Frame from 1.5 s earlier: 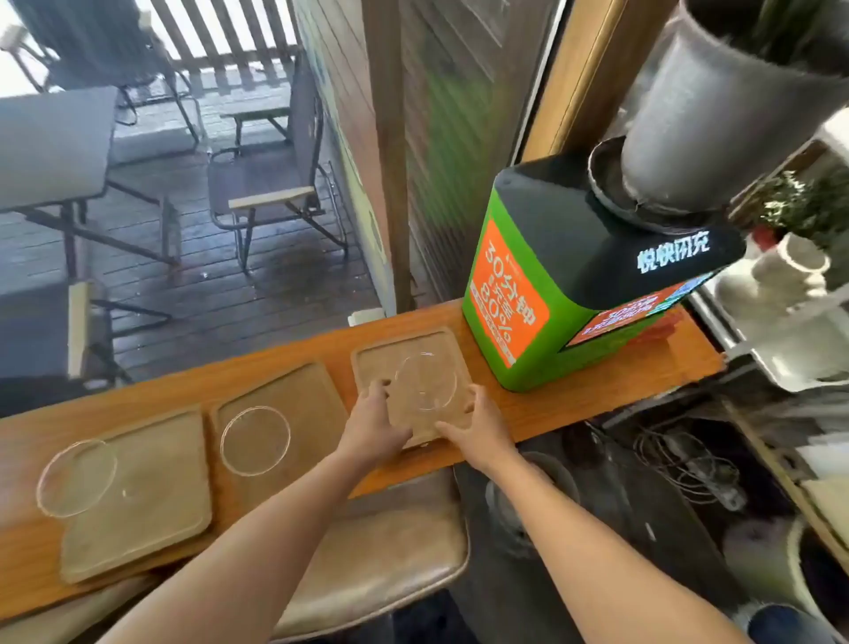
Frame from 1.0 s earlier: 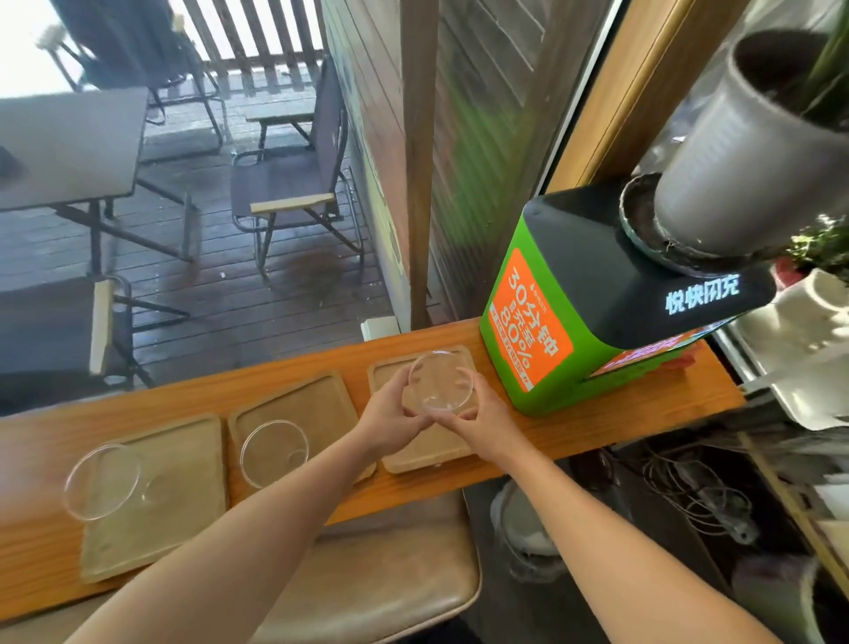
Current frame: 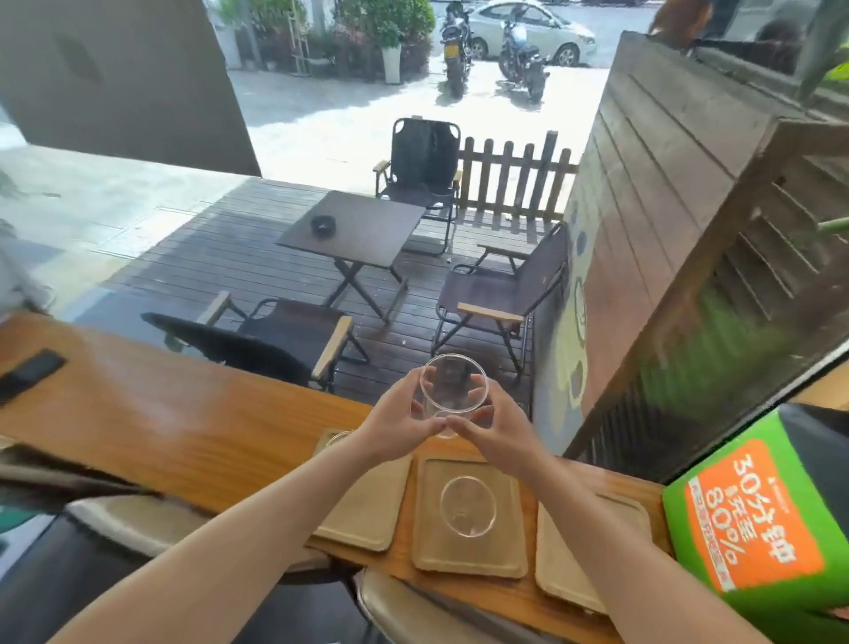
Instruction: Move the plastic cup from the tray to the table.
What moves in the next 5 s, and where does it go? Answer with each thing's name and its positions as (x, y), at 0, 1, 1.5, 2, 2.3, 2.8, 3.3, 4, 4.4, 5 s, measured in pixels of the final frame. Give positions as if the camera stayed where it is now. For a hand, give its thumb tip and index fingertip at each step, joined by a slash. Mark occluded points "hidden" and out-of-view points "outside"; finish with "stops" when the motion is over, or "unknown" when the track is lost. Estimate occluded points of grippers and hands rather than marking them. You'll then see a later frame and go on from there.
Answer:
clear plastic cup: (454, 389) (286, 371) (301, 388) stops
clear plastic cup: (348, 459) (348, 459) (348, 459) (348, 459) (348, 459) (355, 405) (353, 395) stops
clear plastic cup: (467, 507) (467, 507) (467, 507) (467, 507) (467, 507) (467, 507) (467, 507) (467, 507) (467, 507) (430, 426)
left hand: (456, 418)/(441, 371) (274, 387)/(284, 355) (274, 410)/(294, 378) (298, 420)/(307, 405) (324, 471)/(346, 436) (339, 418)/(349, 386) (344, 408)/(341, 383) (345, 457)/(348, 446) (416, 512)/(426, 475) (418, 446)/(417, 412)
right hand: (441, 417)/(461, 376) (262, 382)/(301, 368) (288, 405)/(320, 388) (387, 433)/(398, 423) (362, 503)/(393, 474) (343, 423)/(373, 402) (347, 412)/(364, 390) (373, 460)/(382, 451) (446, 551)/(454, 557) (414, 443)/(446, 422)

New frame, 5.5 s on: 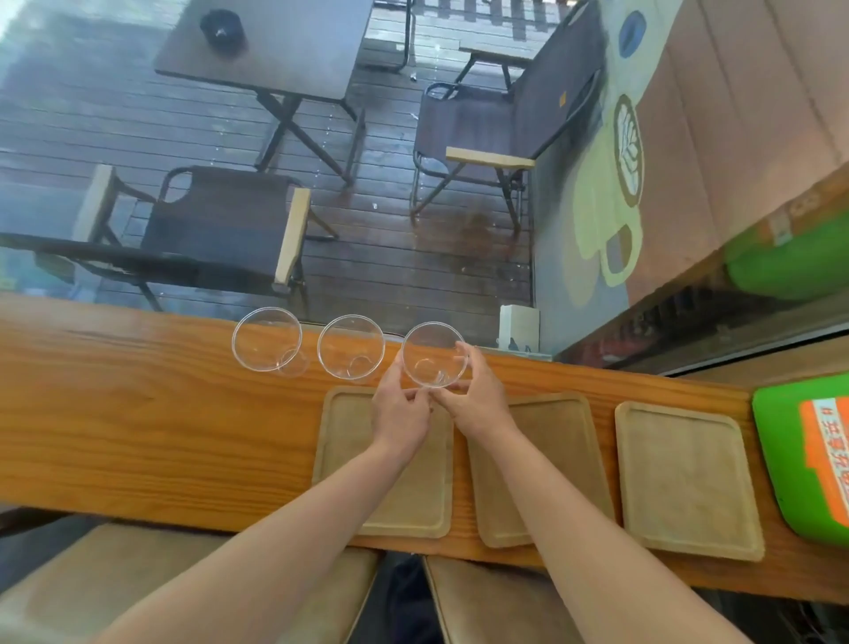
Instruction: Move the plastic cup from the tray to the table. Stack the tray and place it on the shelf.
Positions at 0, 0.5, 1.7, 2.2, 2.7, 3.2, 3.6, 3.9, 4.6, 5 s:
square wooden tray: (688, 479) (688, 479) (688, 479) (688, 479) (688, 479) (688, 479) (688, 479) (688, 479) (688, 479) (698, 416)
square wooden tray: (385, 463) (385, 463) (430, 494) (550, 492) (547, 471) (537, 472) (538, 474) (543, 481) stops
left hand: (427, 388)/(411, 347) (424, 394)/(402, 360) (362, 492)/(363, 485) (488, 495)/(486, 507) (485, 485)/(481, 490) (472, 478)/(470, 477) (474, 473)/(457, 466) (614, 476)/(603, 462) (645, 504)/(623, 483) (644, 443)/(630, 412)
right hand: (423, 385)/(448, 340) (434, 389)/(461, 348) (501, 507)/(513, 483) (612, 479)/(618, 468) (593, 454)/(598, 442) (576, 475)/(598, 457) (583, 487)/(599, 470) (719, 492)/(708, 481) (752, 517)/(753, 513) (763, 467)/(761, 455)

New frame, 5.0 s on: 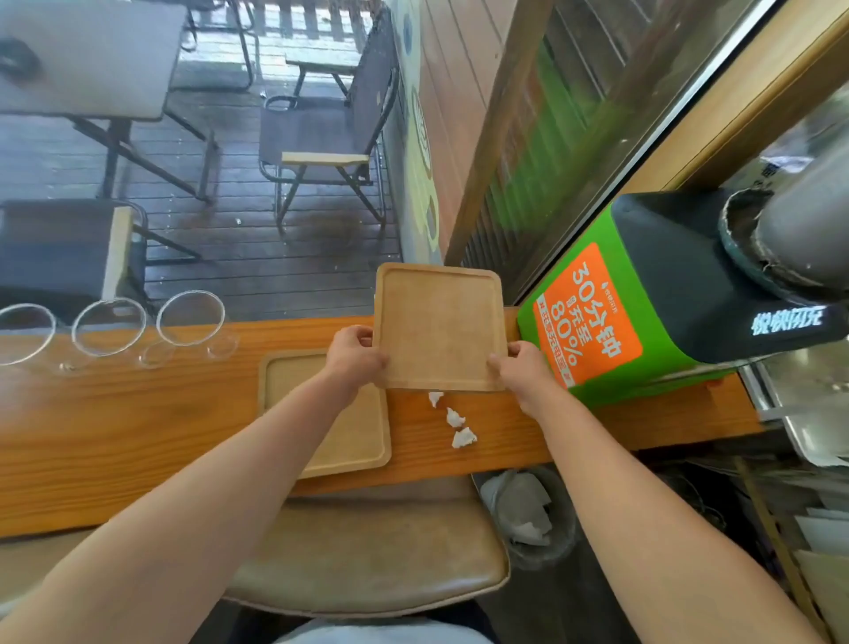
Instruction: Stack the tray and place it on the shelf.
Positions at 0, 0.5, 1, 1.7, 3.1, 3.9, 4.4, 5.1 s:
square wooden tray: (440, 328) (312, 407) (316, 407) (327, 407) (557, 493) outside outside outside
square wooden tray: (329, 417) hidden hidden hidden hidden outside outside outside
left hand: (386, 356)/(378, 334) (251, 442)/(248, 419) (257, 441)/(253, 422) (265, 416)/(251, 413) (528, 413)/(507, 409) outside outside outside
right hand: (489, 356)/(496, 349) (367, 437)/(376, 425) (379, 431)/(377, 428) (370, 412)/(390, 401) (658, 525)/(631, 515) outside outside outside

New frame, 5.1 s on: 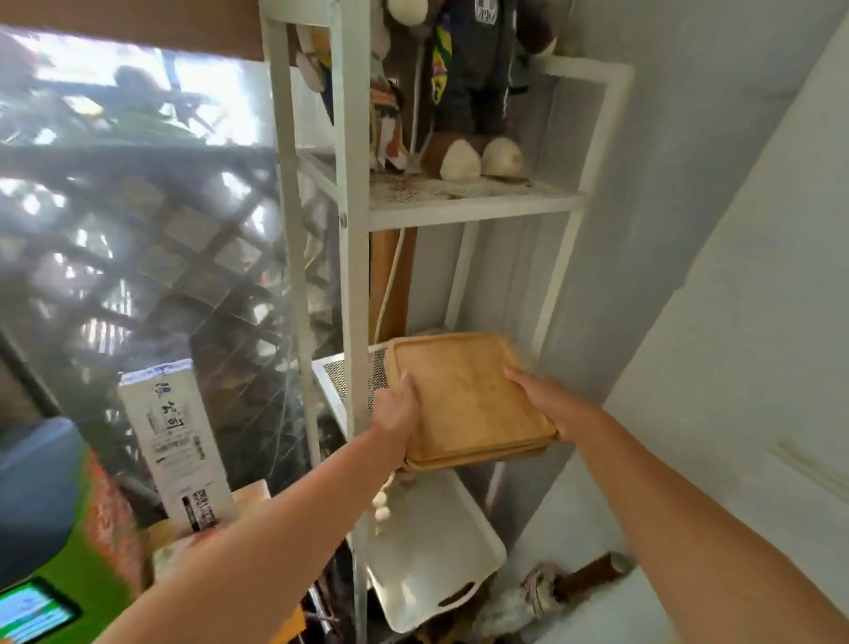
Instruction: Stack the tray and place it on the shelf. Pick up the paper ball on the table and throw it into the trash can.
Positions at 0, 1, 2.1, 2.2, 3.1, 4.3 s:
square wooden tray: (467, 394) (424, 375) (395, 413) (395, 413) hidden hidden
square wooden tray: (478, 457) (446, 423) hidden hidden hidden hidden
darker square wooden tray: (479, 463) (448, 427) hidden hidden hidden hidden
left hand: (406, 370)/(394, 393) (371, 379)/(366, 397) outside outside outside outside
right hand: (498, 362)/(504, 385) (448, 355)/(447, 372) outside outside outside outside

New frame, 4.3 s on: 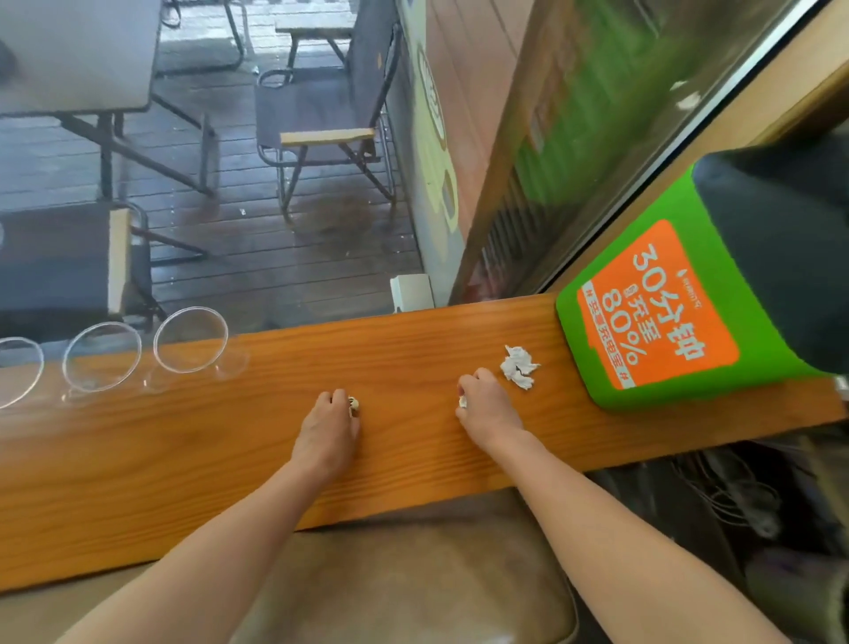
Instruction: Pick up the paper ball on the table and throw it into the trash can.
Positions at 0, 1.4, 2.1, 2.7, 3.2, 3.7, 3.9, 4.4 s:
crumpled white paper: (517, 376) (517, 376) (517, 376) (513, 372) (498, 388) (477, 411) hidden hidden
crumpled white paper: (521, 359) (521, 359) (521, 359) (521, 359) (521, 359) (514, 360) (520, 389) (590, 483)
left hand: (351, 408)/(347, 412) (495, 431)/(495, 425) (483, 420)/(477, 423) (510, 371)/(500, 366) (497, 386)/(485, 394) (470, 399)/(478, 401) (463, 417)/(469, 435) (526, 479)/(513, 496)
right hand: (466, 399)/(463, 398) (495, 446)/(508, 431) (519, 433)/(522, 448) (525, 384)/(528, 376) (516, 392)/(531, 386) (520, 365)/(524, 349) (525, 395)/(522, 391) (597, 492)/(577, 493)

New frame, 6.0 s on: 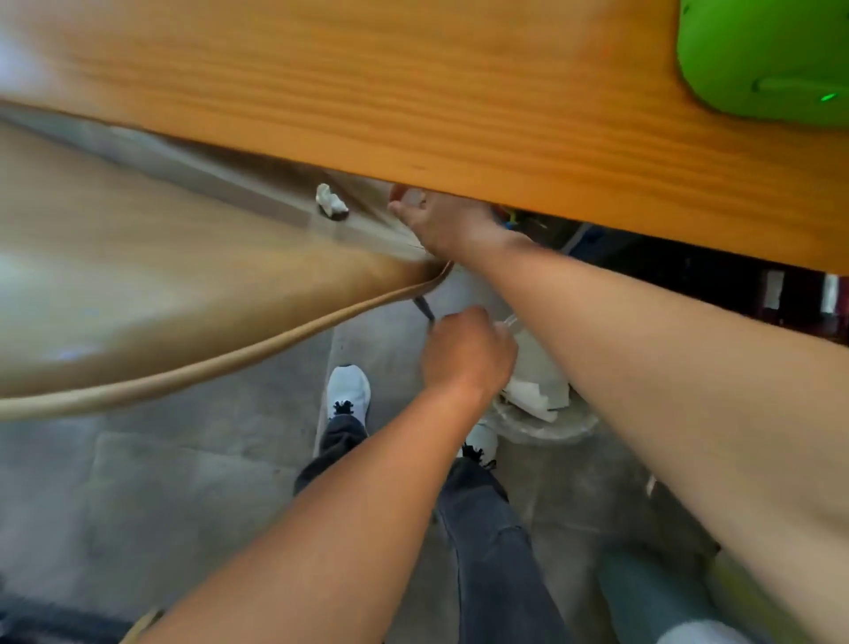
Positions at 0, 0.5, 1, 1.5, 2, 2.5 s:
small white paper ball: (330, 202) (395, 215) (459, 228) (602, 402) (685, 470) (604, 411)
left hand: (495, 320)/(487, 338) (473, 321)/(470, 331) (482, 321)/(473, 334) (553, 390)/(534, 377) (615, 441)/(629, 418) (572, 403)/(592, 371)

